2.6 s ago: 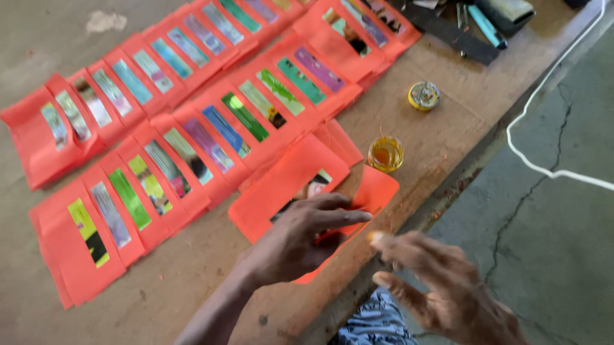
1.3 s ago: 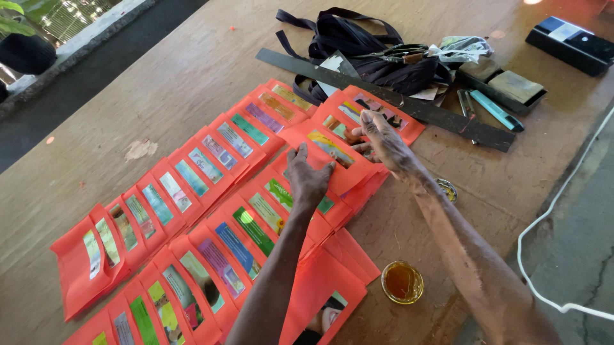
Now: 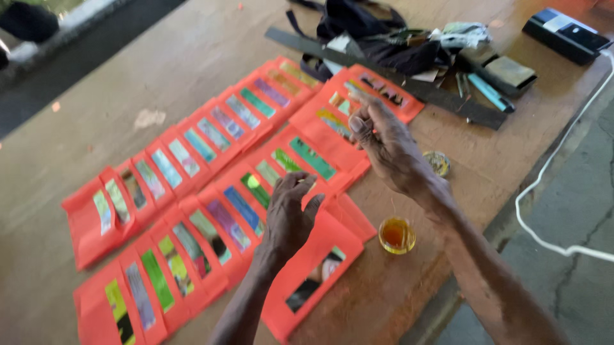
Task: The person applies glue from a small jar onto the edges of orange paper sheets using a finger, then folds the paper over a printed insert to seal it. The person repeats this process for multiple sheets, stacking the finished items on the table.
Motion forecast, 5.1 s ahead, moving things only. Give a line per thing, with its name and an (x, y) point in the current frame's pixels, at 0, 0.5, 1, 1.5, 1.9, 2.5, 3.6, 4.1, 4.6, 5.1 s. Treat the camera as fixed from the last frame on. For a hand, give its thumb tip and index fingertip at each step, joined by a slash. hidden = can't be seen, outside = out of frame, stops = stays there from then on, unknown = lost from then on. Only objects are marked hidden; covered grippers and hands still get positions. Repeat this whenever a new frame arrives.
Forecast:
orange sheet with dark-haired face strip: (309, 268) (320, 252) (318, 245) (319, 242) (316, 250) outside outside (370, 319) (368, 313) (369, 313)
left hand: (319, 196)/(311, 172) (310, 254)/(306, 245) (303, 246)/(297, 244) (306, 253)/(298, 233) (312, 263)/(305, 255) outside/(174, 301) outside/(369, 314) (349, 323)/(355, 283) (348, 323)/(353, 280) (346, 318)/(352, 276)
right hand: (354, 123)/(353, 94) (331, 276)/(331, 230) (329, 257)/(328, 223) (326, 227)/(326, 202) (302, 219)/(313, 194) (303, 237)/(314, 199) (400, 274)/(385, 232) (404, 310)/(416, 281) outside/(401, 296) outside/(361, 338)

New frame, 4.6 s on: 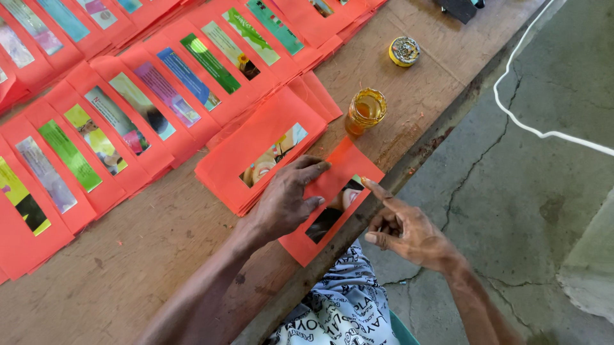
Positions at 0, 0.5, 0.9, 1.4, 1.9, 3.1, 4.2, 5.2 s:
orange sheet with dark-haired face strip: (332, 201) (332, 201) (331, 201) (333, 202) (331, 200) (331, 201) (330, 204) outside
left hand: (321, 202)/(327, 163) (318, 198)/(326, 160) (319, 199)/(326, 163) (321, 200)/(327, 166) (318, 199)/(325, 165) (319, 201)/(324, 167) (311, 202)/(332, 184) outside
right hand: (365, 241)/(369, 179) (347, 272)/(328, 219) (337, 275)/(323, 226) (369, 239)/(367, 177) (358, 260)/(324, 206) (371, 234)/(335, 200) (362, 270)/(320, 234) outside

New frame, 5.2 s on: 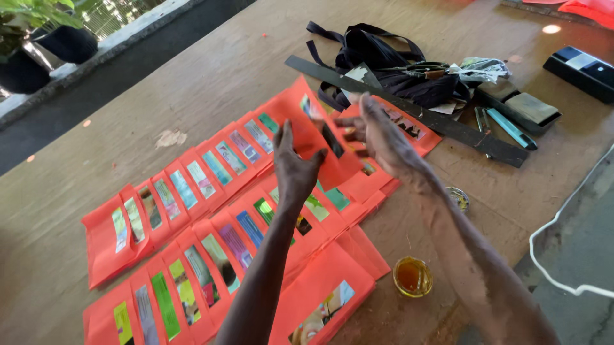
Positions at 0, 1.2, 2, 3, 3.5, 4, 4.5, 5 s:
orange sheet with dark-haired face strip: (315, 134) (328, 164) (321, 185) stops
orange sheet with blonde face strip: (317, 299) (317, 299) (317, 299) (318, 290) (320, 291) (310, 309) outside outside
left hand: (327, 150)/(285, 119) (331, 173)/(299, 148) (314, 264)/(306, 248) (303, 290)/(312, 275) (309, 290)/(314, 279) (309, 301)/(317, 293) outside outside/(331, 326)
right hand: (364, 91)/(332, 115) (358, 142)/(360, 142) (337, 199)/(336, 163) (343, 284)/(336, 248) (330, 264)/(326, 237) (309, 255)/(316, 227) (306, 268)/(315, 232) (403, 327)/(380, 275)

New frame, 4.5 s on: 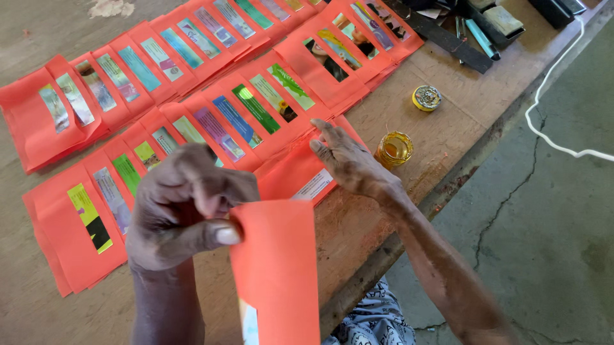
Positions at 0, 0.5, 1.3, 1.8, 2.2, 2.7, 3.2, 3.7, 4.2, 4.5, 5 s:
orange sheet with blonde face strip: (276, 273) (344, 200) (363, 233) (359, 229) (360, 228) (360, 226) (360, 229) (357, 228) stops
left hand: (235, 234)/(206, 210) (340, 204)/(359, 164) (358, 237)/(369, 199) (349, 234)/(367, 198) (349, 233)/(365, 194) (354, 228)/(367, 194) (352, 225)/(361, 197) (348, 226)/(359, 196) (348, 226)/(360, 196) (344, 224)/(357, 194) (342, 225)/(362, 204)
right hand: (312, 147)/(317, 120) (406, 179)/(391, 138) (408, 180)/(402, 139) (441, 237)/(460, 185) (395, 266)/(394, 208) (376, 296)/(360, 235) (363, 314)/(347, 259) (393, 270)/(391, 207) (395, 282)/(366, 229) (377, 296)/(342, 245) (364, 304)/(337, 256)

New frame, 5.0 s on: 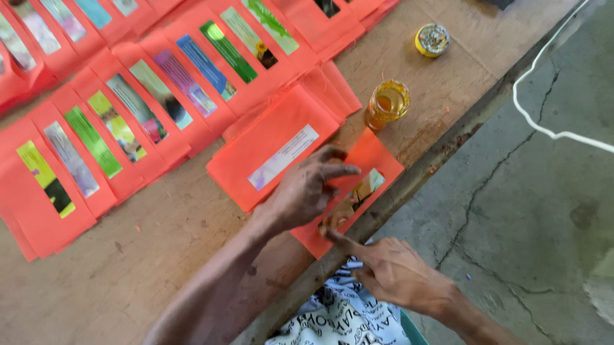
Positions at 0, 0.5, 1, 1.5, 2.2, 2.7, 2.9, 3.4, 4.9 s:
orange sheet with blonde face strip: (347, 194) (331, 51) outside (285, 1) (288, 7) stops
orange sheet with lavender text strip: (275, 149) (275, 149) (275, 149) (275, 149) (275, 149) (275, 149) (275, 149) (289, 138) (292, 193)
left hand: (332, 195)/(355, 171) (316, 118)/(327, 52) outside (286, 23)/outside (287, 29)/outside (277, 38)/outside (282, 97)/(275, 66) (279, 123)/(280, 115) (314, 179)/(302, 151)
right hand: (353, 278)/(325, 228) (485, 84)/outside outside outside outside outside outside (337, 106)/(335, 65) (329, 67)/(322, 44)

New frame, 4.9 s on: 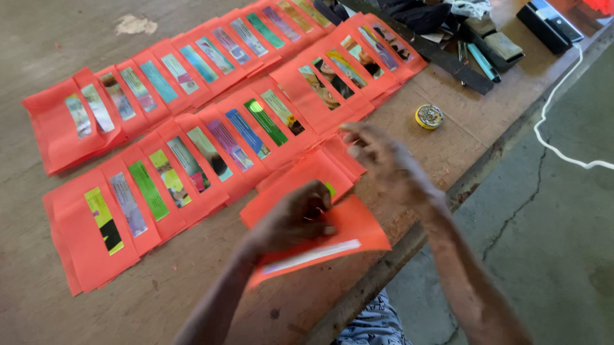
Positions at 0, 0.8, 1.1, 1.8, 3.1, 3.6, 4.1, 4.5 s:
orange sheet with lavender text strip: (319, 241) (342, 257) (379, 278) (358, 250) (358, 248) (359, 248) (355, 249) (354, 247)
left hand: (337, 230)/(328, 208) (348, 244)/(362, 225) (371, 273)/(387, 232) (350, 247)/(369, 215) (352, 249)/(369, 214) (351, 248)/(369, 215) (351, 247)/(367, 213) (351, 242)/(366, 213)
right hand: (349, 147)/(343, 129) (400, 202)/(394, 171) (412, 194)/(408, 168) (402, 282)/(401, 224) (400, 292)/(399, 235) (397, 286)/(377, 226) (389, 298)/(356, 256) (382, 307)/(343, 269)

